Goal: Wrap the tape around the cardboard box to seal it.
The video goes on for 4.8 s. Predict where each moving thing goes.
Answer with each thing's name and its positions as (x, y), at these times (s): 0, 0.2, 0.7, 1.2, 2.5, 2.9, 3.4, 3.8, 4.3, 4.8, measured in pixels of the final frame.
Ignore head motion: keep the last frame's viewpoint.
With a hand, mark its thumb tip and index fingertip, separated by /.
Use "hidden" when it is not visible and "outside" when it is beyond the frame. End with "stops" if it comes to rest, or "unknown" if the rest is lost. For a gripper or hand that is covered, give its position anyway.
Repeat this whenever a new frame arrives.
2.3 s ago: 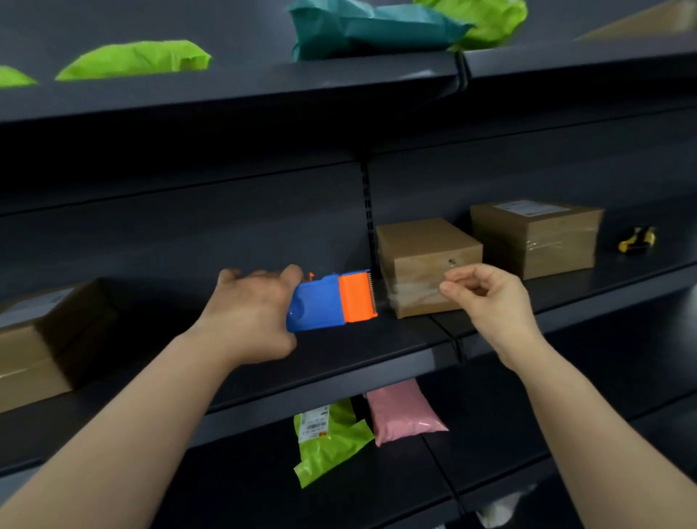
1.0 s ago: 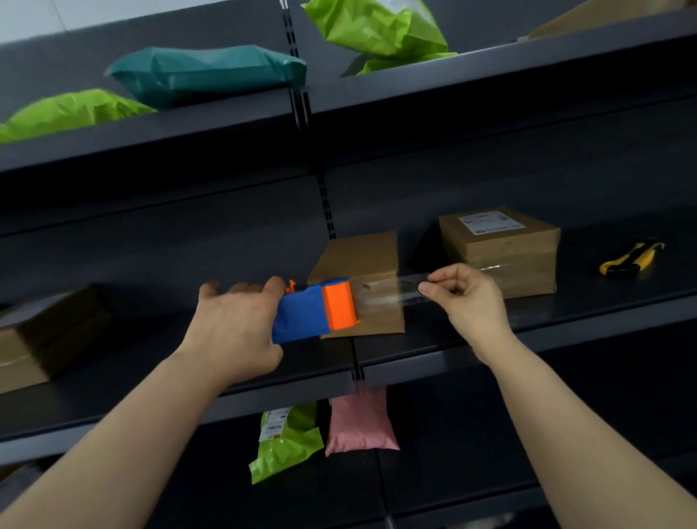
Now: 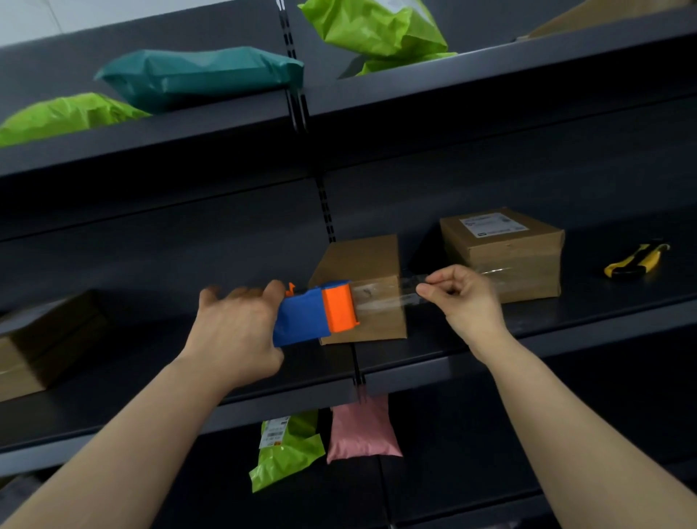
blue and orange tape dispenser: (309, 315) (309, 314) (305, 313) (303, 311) (253, 312) (247, 308) (243, 313) (237, 316) (250, 309) (250, 306)
plain brown cardboard box: (366, 285) (366, 285) (366, 285) (366, 285) (352, 288) stops
left hand: (277, 343)/(279, 300) (277, 344)/(278, 301) (262, 353)/(268, 302) (254, 359)/(262, 305) (218, 347)/(226, 301) (215, 338)/(224, 298) (212, 342)/(218, 302) (208, 343)/(212, 303) (221, 335)/(225, 300) (221, 333)/(229, 295)
right hand: (416, 284)/(425, 281) (414, 284)/(423, 281) (405, 283)/(414, 276) (393, 284)/(408, 271) (364, 316)/(343, 274) stops

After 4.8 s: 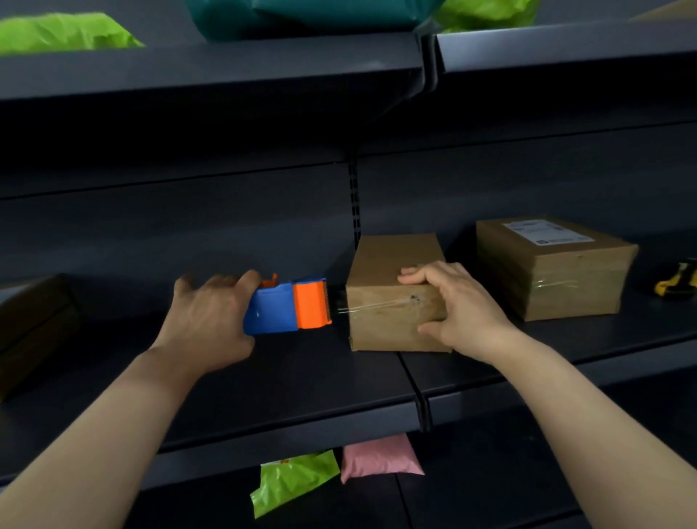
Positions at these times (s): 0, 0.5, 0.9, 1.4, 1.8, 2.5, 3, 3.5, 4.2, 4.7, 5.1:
blue and orange tape dispenser: (279, 308) (273, 345) (269, 343) (270, 325) (275, 316) (283, 311) (287, 308) (271, 338) (277, 325) (283, 319) (287, 316)
left hand: (243, 338)/(254, 294) (214, 405)/(220, 346) (224, 396)/(225, 326) (237, 361)/(239, 300) (242, 346)/(244, 291) (249, 343)/(251, 293) (253, 342)/(256, 293) (210, 403)/(218, 336) (222, 383)/(225, 317) (244, 364)/(243, 303) (254, 353)/(251, 293)
right hand: (414, 328)/(396, 278) (412, 300)/(394, 272) (413, 297)/(392, 272) (409, 295)/(394, 270) (408, 294)/(394, 271) (408, 297)/(395, 270) (410, 309)/(396, 271) (407, 310)/(394, 271) (408, 322)/(394, 271) stops

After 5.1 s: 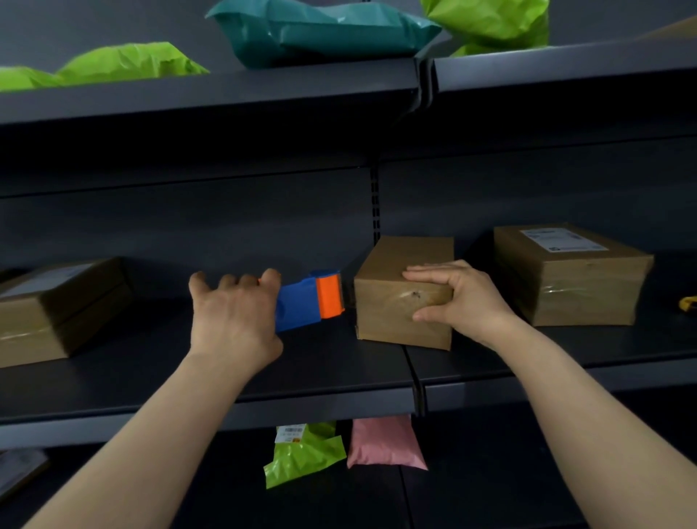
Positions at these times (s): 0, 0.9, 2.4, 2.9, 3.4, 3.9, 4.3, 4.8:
blue and orange tape dispenser: (302, 302) (292, 312) (313, 302) (318, 306) (321, 318) (292, 308) (302, 306) (281, 297)
left hand: (271, 331)/(273, 279) (244, 358)/(248, 300) (276, 334)/(283, 294) (285, 334)/(290, 299) (291, 342)/(294, 301) (266, 334)/(267, 296) (273, 327)/(275, 291) (251, 316)/(267, 279)
right hand: (411, 319)/(402, 268) (399, 300)/(401, 269) (391, 297)/(404, 281) (365, 298)/(399, 275) (354, 258)/(368, 260) (416, 282)/(388, 274) (394, 266)/(393, 266) (404, 267)/(400, 271)

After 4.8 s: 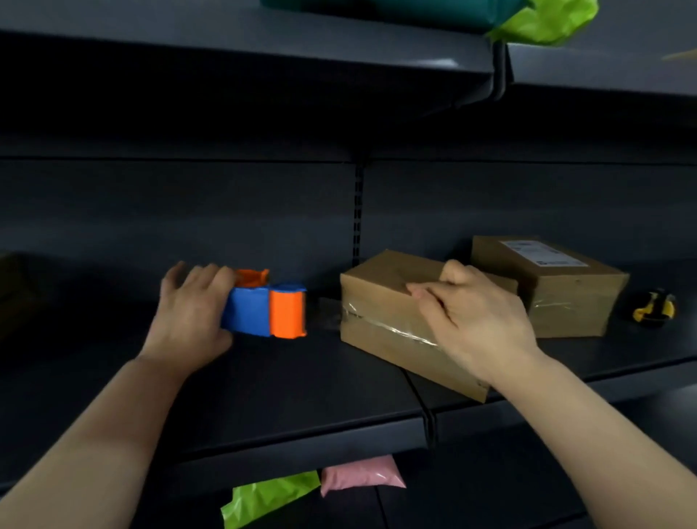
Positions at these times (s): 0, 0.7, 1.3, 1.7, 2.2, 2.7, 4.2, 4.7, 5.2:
blue and orange tape dispenser: (255, 309) (282, 298) (318, 310) (329, 318) (346, 326) (300, 310) (303, 316) (326, 335) (308, 325)
plain brown cardboard box: (416, 319) (424, 319) (444, 317) (449, 314) (448, 304) (448, 315) (411, 312) (401, 311) (402, 320)
left hand: (217, 333)/(238, 287) (242, 318)/(262, 278) (286, 322)/(297, 290) (297, 330)/(310, 297) (315, 330)/(331, 291) (267, 307)/(281, 279) (257, 328)/(277, 290) (293, 331)/(303, 301) (273, 319)/(287, 291)
right hand: (420, 282)/(405, 283) (441, 278)/(421, 291) (447, 291)/(450, 295) (446, 268)/(465, 287) (416, 293)/(404, 285) (451, 297)/(426, 287) (388, 283)/(411, 297) (381, 283)/(392, 299) (410, 309)/(382, 290)

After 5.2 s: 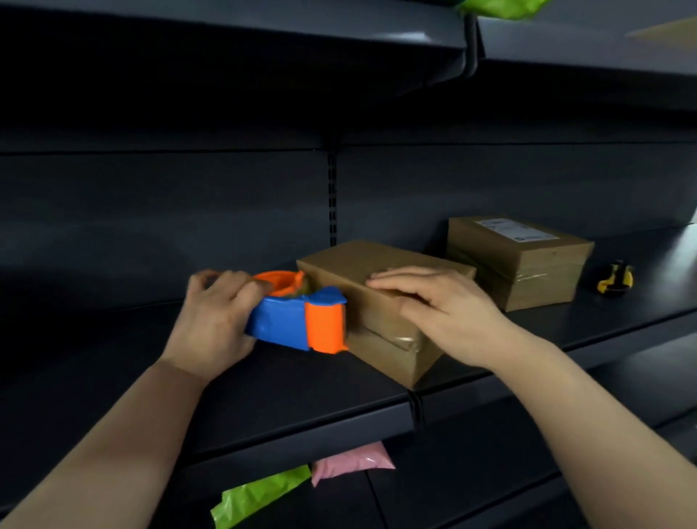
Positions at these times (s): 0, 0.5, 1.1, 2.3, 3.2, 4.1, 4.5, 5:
blue and orange tape dispenser: (289, 320) (229, 301) (267, 296) (289, 321) (268, 301) (293, 297) (310, 315) (307, 313)
plain brown cardboard box: (383, 308) (403, 312) (403, 309) (408, 289) (413, 301) (411, 301) (419, 294) (420, 289)
left hand: (252, 317)/(264, 287) (178, 327)/(196, 281) (214, 317)/(224, 281) (259, 320)/(261, 298) (218, 318)/(243, 278) (247, 311)/(264, 274) (268, 320)/(280, 294) (267, 314)/(276, 292)
right hand: (391, 296)/(362, 279) (458, 304)/(416, 290) (400, 265)/(397, 269) (351, 274)/(333, 271) (405, 287)/(374, 286) (407, 333)/(392, 297) (390, 260)/(410, 284) (363, 272)/(358, 282)

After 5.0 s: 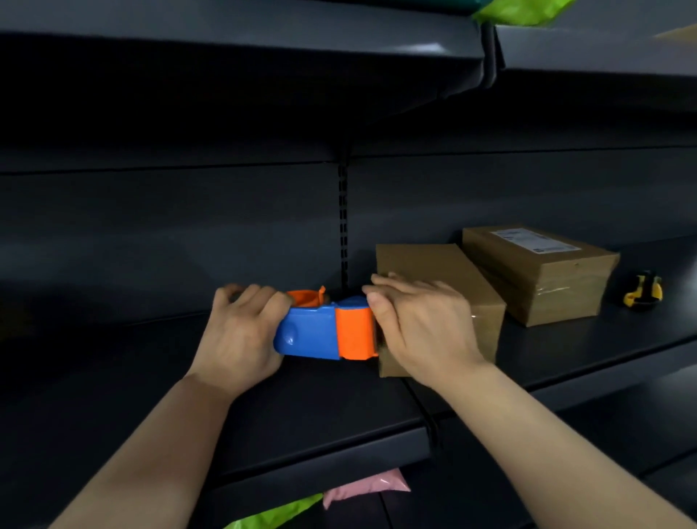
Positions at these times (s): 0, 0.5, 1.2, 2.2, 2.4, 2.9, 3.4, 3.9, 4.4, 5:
blue and orange tape dispenser: (318, 329) (298, 317) (311, 315) (289, 314) (311, 316) (307, 336) stops
plain brown cardboard box: (436, 305) (448, 311) (447, 311) (421, 315) (418, 316) (423, 312) (421, 303) (409, 304) (415, 309) (403, 319)
left hand: (278, 330)/(286, 308) (249, 326)/(271, 289) (250, 327)/(278, 291) (309, 335)/(265, 306) (316, 340)/(286, 324) (404, 332)/(374, 279) (417, 326)/(359, 274) (420, 305)/(366, 297) (398, 299)/(334, 277) (309, 309)/(280, 307)
right hand: (375, 289)/(370, 298) (428, 291)/(392, 294) (399, 339)/(395, 289) (399, 328)/(383, 293) (397, 325)/(385, 296) (468, 290)/(481, 251) (446, 325)/(464, 286) (449, 328)/(454, 292) (471, 272)/(479, 267) (509, 280)/(478, 301)

